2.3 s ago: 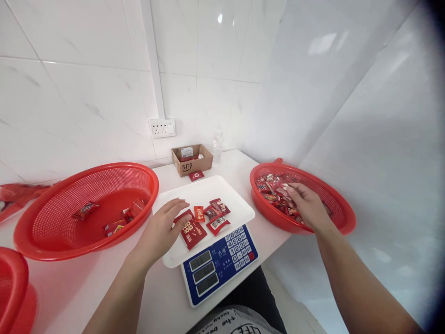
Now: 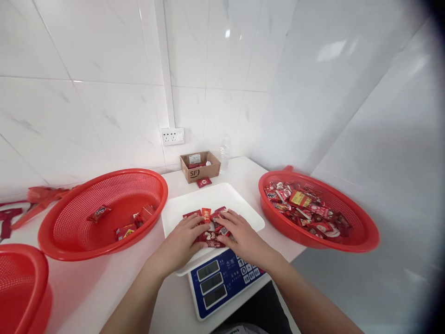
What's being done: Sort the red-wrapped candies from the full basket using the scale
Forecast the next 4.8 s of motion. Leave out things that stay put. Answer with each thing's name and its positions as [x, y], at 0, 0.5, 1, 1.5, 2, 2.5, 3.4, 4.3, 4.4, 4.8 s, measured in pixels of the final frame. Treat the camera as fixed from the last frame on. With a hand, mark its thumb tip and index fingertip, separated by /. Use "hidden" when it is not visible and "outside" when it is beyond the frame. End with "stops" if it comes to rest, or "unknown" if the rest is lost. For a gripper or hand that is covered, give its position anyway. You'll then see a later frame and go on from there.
large red candy packet with white patterned back: hidden hidden hidden hidden hidden [190, 217] [193, 218] [196, 215] [194, 217] [199, 214]
red and white candy: [221, 213] [220, 213] hidden hidden hidden [230, 213] hidden [235, 223] [235, 223] [239, 220]
left hand: [206, 240]/[214, 228] [200, 236]/[208, 231] [210, 248]/[210, 236] [196, 232]/[209, 222] [197, 232]/[199, 217] [200, 235]/[204, 221] [201, 232]/[204, 213] [226, 238]/[220, 213] [231, 239]/[225, 213] [242, 239]/[236, 215]
right hand: [219, 236]/[213, 220] [218, 244]/[214, 222] [223, 229]/[216, 218] [227, 238]/[219, 223] [224, 240]/[216, 225] [237, 228]/[225, 224] [216, 224]/[211, 210] [251, 234]/[246, 220] [249, 234]/[243, 221] [263, 234]/[258, 221]

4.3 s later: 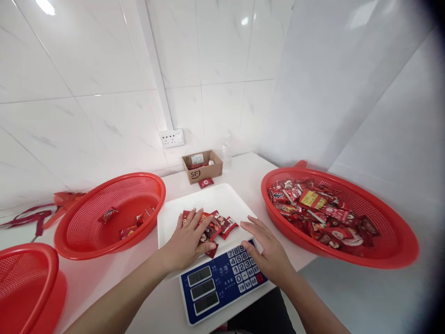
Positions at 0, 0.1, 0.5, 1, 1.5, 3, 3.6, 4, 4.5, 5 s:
large red candy packet with white patterned back: [188, 219] [185, 221] [190, 218] [194, 219] [194, 219] [205, 206] [213, 205] [213, 205] [222, 209] [226, 210]
small orange-red candy: hidden hidden hidden [210, 212] [210, 210] [219, 217] [221, 218] [225, 224] [223, 228] [222, 228]
left hand: [216, 244]/[213, 217] [221, 245]/[219, 217] [233, 246]/[230, 219] [247, 238]/[242, 222] [235, 237]/[233, 240] [229, 229]/[214, 207] [223, 238]/[223, 211] [239, 226]/[225, 207] [219, 237]/[214, 201] [237, 234]/[230, 210]
right hand: [244, 241]/[240, 225] [242, 241]/[236, 226] [257, 241]/[252, 227] [271, 244]/[265, 224] [271, 244]/[264, 224] [267, 240]/[263, 223] [268, 239]/[263, 222] stops

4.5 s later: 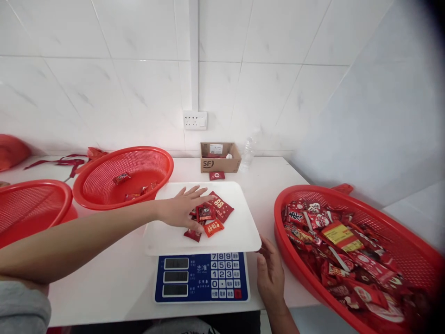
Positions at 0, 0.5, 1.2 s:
large red candy packet with white patterned back: [219, 207] [223, 210] [220, 217]
left hand: [205, 235]/[214, 196] [227, 239]/[230, 211] [227, 228]/[226, 207]

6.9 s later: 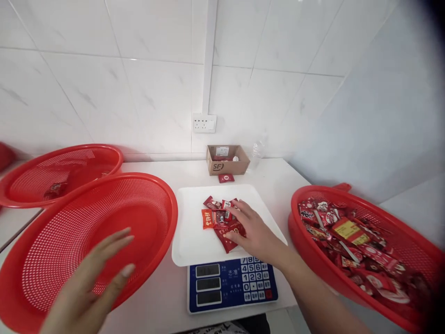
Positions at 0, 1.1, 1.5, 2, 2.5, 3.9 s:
large red candy packet with white patterned back: [230, 238] [227, 251] [227, 251] [227, 251] [227, 251] [234, 264]
small orange-red candy: [207, 219] [207, 219] [207, 219] [204, 217] hidden [87, 289]
dark red candy: [221, 217] [221, 183] [145, 258] stops
red and white candy: [229, 205] [216, 198] [84, 277] stops
right hand: [227, 232]/[225, 207] [217, 187]/[212, 169] [189, 211]/[194, 187] [198, 221]/[199, 203] [206, 208]/[200, 207] [235, 256]/[224, 255]

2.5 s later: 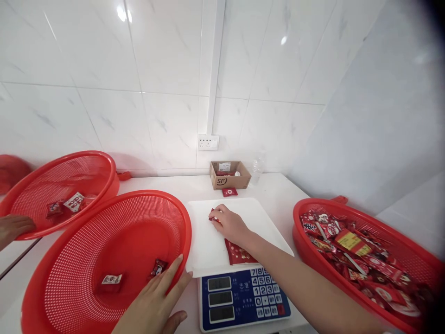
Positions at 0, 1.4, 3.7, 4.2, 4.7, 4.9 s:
large red candy packet with white patterned back: [239, 252] [248, 262] [133, 252] stops
left hand: [175, 303]/[193, 273] [193, 304]/[201, 268] unknown
right hand: [215, 220]/[209, 220] [248, 263]/[237, 264] [316, 257]/[302, 237] [311, 251]/[299, 242] [328, 233]/[323, 220] [328, 222]/[327, 210]

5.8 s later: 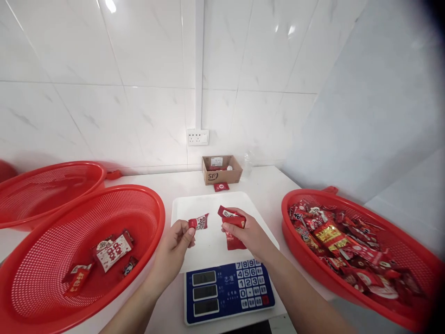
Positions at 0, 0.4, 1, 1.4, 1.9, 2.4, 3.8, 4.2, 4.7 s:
small red candy with printed label: [199, 223] [208, 238] [209, 243] [210, 241] [212, 239] hidden [199, 230] stops
red candy with white rectangular label: [227, 213] [220, 222] stops
red candy packet with gold pattern: [236, 224] [233, 232] [236, 230] [224, 238] [233, 238] [239, 228] [238, 226] [242, 221] [232, 241]
left hand: [194, 227]/[192, 238] [205, 249]/[205, 251] [213, 248]/[218, 238] [226, 249]/[224, 253] [213, 253]/[222, 239] [221, 248]/[228, 229] [222, 259]/[227, 244] [221, 259]/[226, 242] [228, 246]/[227, 253]
right hand: [222, 224]/[221, 212] [227, 234]/[221, 227] [228, 221]/[224, 212] [230, 230]/[225, 217] [250, 245]/[231, 240] [253, 228]/[246, 215] [239, 228]/[235, 216] [248, 223]/[243, 212] [232, 251]/[231, 240]

